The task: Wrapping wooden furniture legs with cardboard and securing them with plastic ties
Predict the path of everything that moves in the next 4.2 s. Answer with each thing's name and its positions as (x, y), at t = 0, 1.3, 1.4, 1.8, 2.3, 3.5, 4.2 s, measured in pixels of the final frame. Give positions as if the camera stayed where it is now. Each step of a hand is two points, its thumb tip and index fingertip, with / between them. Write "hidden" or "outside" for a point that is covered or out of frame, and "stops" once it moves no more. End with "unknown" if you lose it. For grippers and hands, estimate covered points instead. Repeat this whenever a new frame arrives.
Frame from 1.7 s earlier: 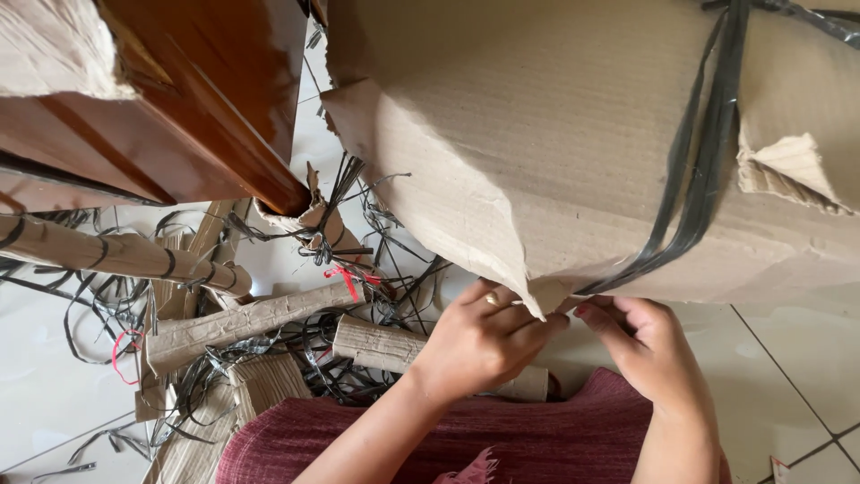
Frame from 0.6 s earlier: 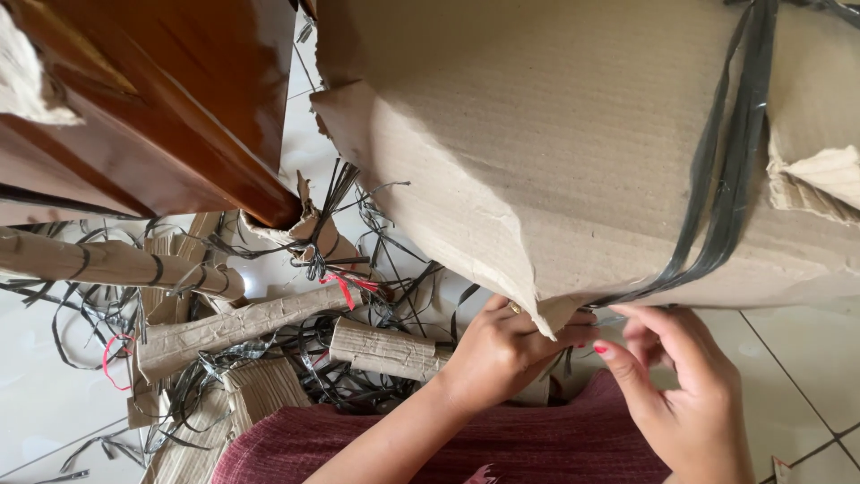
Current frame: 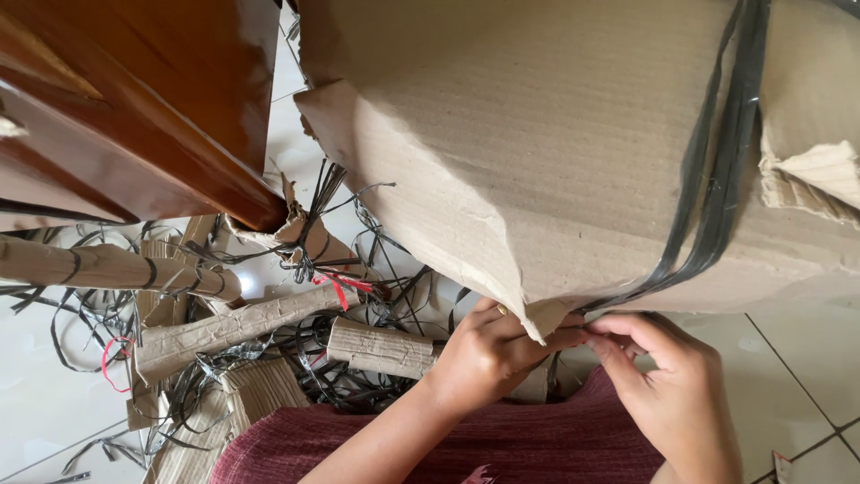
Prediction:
left hand: (553, 334)/(581, 332) (548, 339)/(575, 343) (550, 341)/(575, 345) (551, 346)/(576, 348) (550, 353)/(576, 348) (557, 356)/(562, 358) (536, 333)/(543, 352)
right hand: (595, 339)/(593, 329) (571, 321)/(567, 318) (571, 325)/(566, 319) (577, 343)/(569, 326) (574, 346)/(575, 328) (592, 379)/(589, 380) (602, 314)/(603, 312)

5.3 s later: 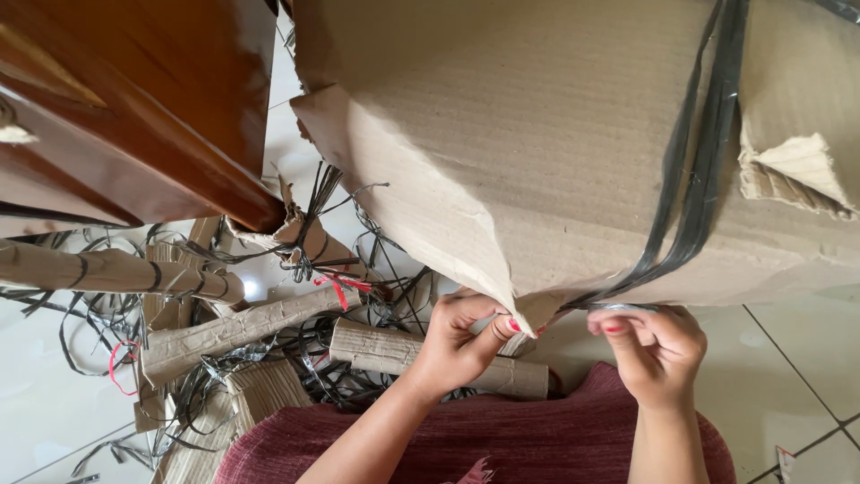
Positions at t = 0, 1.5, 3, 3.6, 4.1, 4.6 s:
left hand: (522, 318)/(523, 331) (533, 333)/(541, 345) (525, 314)/(526, 303) (550, 318)/(545, 331) (505, 299)/(502, 307) (528, 315)/(520, 332)
right hand: (606, 318)/(603, 318) (609, 314)/(586, 323) (582, 316)/(571, 320) stops

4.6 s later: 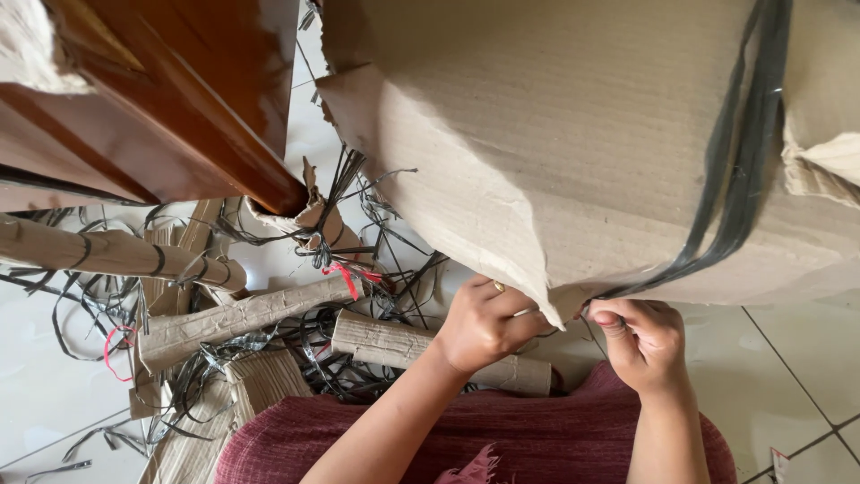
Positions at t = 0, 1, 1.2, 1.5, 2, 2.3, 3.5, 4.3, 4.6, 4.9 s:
left hand: (547, 307)/(537, 324) (537, 301)/(537, 317) (536, 300)/(536, 316) (542, 296)/(540, 314) (549, 311)/(530, 324) (525, 310)/(519, 325) (558, 321)/(560, 336) (554, 319)/(554, 331) (559, 325)/(552, 334) (568, 325)/(560, 330)

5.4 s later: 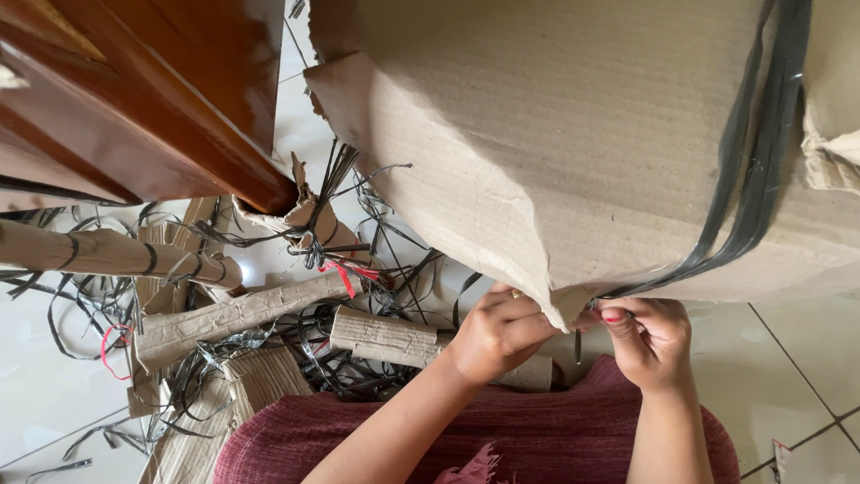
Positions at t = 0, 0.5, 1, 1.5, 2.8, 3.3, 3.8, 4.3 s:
left hand: (561, 319)/(561, 329) (595, 337)/(596, 341) (556, 305)/(542, 329) (556, 311)/(549, 320) (541, 310)/(568, 323) (542, 319)/(551, 330) (550, 325)/(553, 330) (548, 325)/(557, 325)
right hand: (601, 309)/(590, 311) (599, 311)/(588, 319) (600, 306)/(589, 313) (573, 345)/(570, 352) (589, 328)/(585, 321) (601, 329)/(589, 324) stops

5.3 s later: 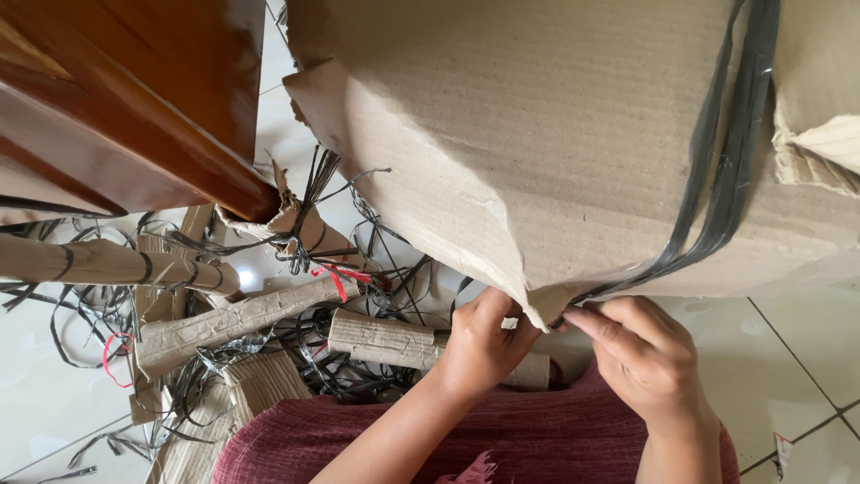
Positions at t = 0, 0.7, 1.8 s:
left hand: (536, 310)/(522, 309) (530, 331)/(519, 301) (534, 326)/(496, 274)
right hand: (603, 312)/(572, 310) (593, 311)/(573, 307) (607, 310)/(608, 314)

